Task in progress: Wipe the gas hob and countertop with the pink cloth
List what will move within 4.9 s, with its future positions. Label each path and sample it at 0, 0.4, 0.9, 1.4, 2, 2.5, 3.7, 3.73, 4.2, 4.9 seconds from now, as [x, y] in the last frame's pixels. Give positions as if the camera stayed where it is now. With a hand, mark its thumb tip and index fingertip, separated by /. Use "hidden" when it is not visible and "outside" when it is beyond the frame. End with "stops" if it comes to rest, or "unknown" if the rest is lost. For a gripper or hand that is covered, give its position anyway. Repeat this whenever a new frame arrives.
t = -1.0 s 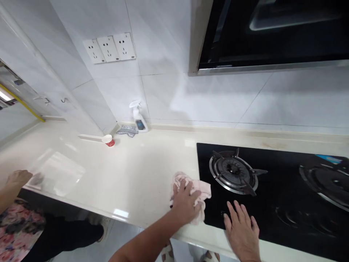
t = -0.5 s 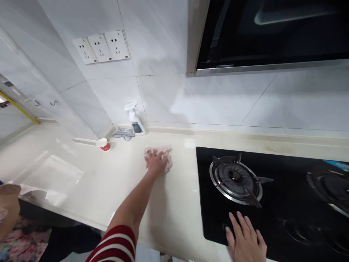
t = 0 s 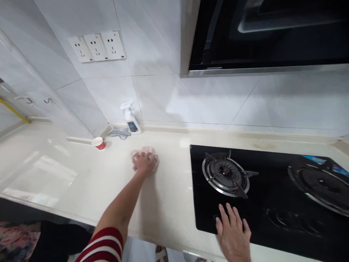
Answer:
pink cloth: [145, 157] [194, 175] [161, 243] [175, 200] [173, 167] [126, 168] [114, 172] [110, 174] [150, 194] [107, 203]
left hand: [152, 157]/[151, 156] [207, 186]/[204, 181] [172, 234]/[176, 230] [175, 209]/[173, 189] [177, 173]/[174, 164] [132, 171]/[127, 166] [121, 177]/[118, 172] [117, 179]/[114, 174] [157, 202]/[155, 196] [108, 205]/[108, 202]

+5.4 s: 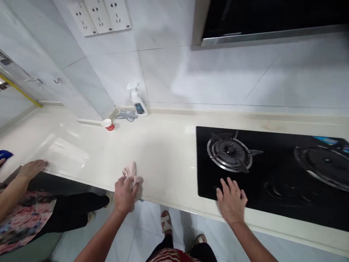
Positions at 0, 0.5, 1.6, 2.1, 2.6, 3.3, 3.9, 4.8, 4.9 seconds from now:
pink cloth: [133, 180] [198, 198] [290, 235] [233, 188] [211, 177] [249, 182] [345, 252] [324, 184] [324, 185]
left hand: [135, 183]/[133, 180] [207, 211]/[205, 205] [256, 204]/[248, 207] [175, 184]/[172, 178] [172, 181]/[168, 175] stops
right hand: [219, 189]/[221, 180] [235, 214]/[231, 202] [324, 237]/[305, 217] [237, 183]/[246, 175] [198, 178]/[203, 163] [243, 179]/[249, 166] [348, 247]/outside [314, 182]/[300, 171] [318, 183]/[304, 172]

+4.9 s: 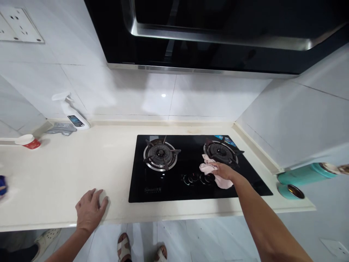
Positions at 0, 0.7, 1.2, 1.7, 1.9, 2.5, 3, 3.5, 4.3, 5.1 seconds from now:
pink cloth: [216, 172] [224, 182] [155, 209] [164, 202] [166, 202] [158, 199] [136, 211] [139, 213] [111, 202] [114, 184]
left hand: [104, 197]/[102, 192] [105, 197]/[103, 192] [108, 198]/[107, 192] [127, 198]/[128, 191] [161, 211]/[160, 195] [161, 207]/[163, 193] [147, 227]/[146, 211] [147, 232]/[148, 213] [102, 192]/[109, 188] [103, 206]/[104, 192]
right hand: [213, 171]/[207, 165] [216, 183]/[223, 180] [144, 218]/[147, 205] [173, 194]/[175, 184] [179, 198]/[176, 190] [186, 202]/[183, 194] [186, 202]/[183, 195] [188, 203]/[184, 197] [112, 219]/[120, 199] [118, 197]/[123, 194]

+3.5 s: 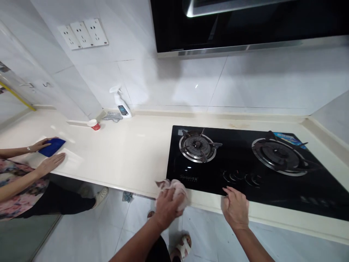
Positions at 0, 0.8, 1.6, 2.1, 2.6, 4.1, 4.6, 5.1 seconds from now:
pink cloth: [174, 193] [154, 176] [153, 163] [149, 152] [145, 180] [129, 186] [107, 175] [159, 147]
left hand: [181, 210]/[183, 195] [147, 166]/[151, 165] [144, 179]/[145, 168] [132, 171]/[133, 161] [121, 177]/[125, 168] [109, 177]/[111, 164] [101, 178]/[103, 167] [129, 174]/[130, 169]
right hand: [226, 197]/[222, 190] [155, 189]/[160, 176] [157, 174]/[160, 173] [139, 156]/[140, 148] [137, 190]/[134, 178] [115, 204]/[111, 195] [102, 184]/[100, 175] [158, 146]/[161, 142]

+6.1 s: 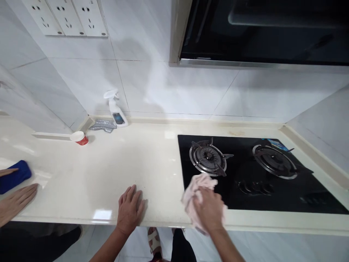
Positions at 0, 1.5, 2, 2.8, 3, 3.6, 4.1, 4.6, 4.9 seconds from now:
pink cloth: [201, 199] [167, 190] [171, 158] [179, 145] [178, 153] [175, 132] [169, 145] [150, 149] [143, 198]
right hand: [196, 197]/[198, 189] [163, 190]/[166, 180] [173, 152]/[175, 145] [172, 147]/[176, 144] [172, 156]/[175, 151] [178, 124]/[185, 122] [168, 142]/[168, 137] [144, 152]/[144, 147] [141, 207]/[130, 195]

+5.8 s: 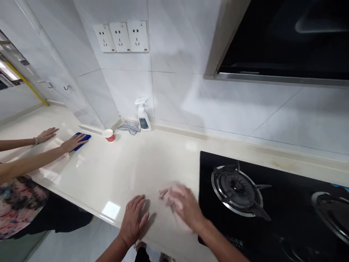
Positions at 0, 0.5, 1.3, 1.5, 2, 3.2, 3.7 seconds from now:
pink cloth: [184, 177] [183, 201] outside [270, 258] [205, 249] [216, 234] outside

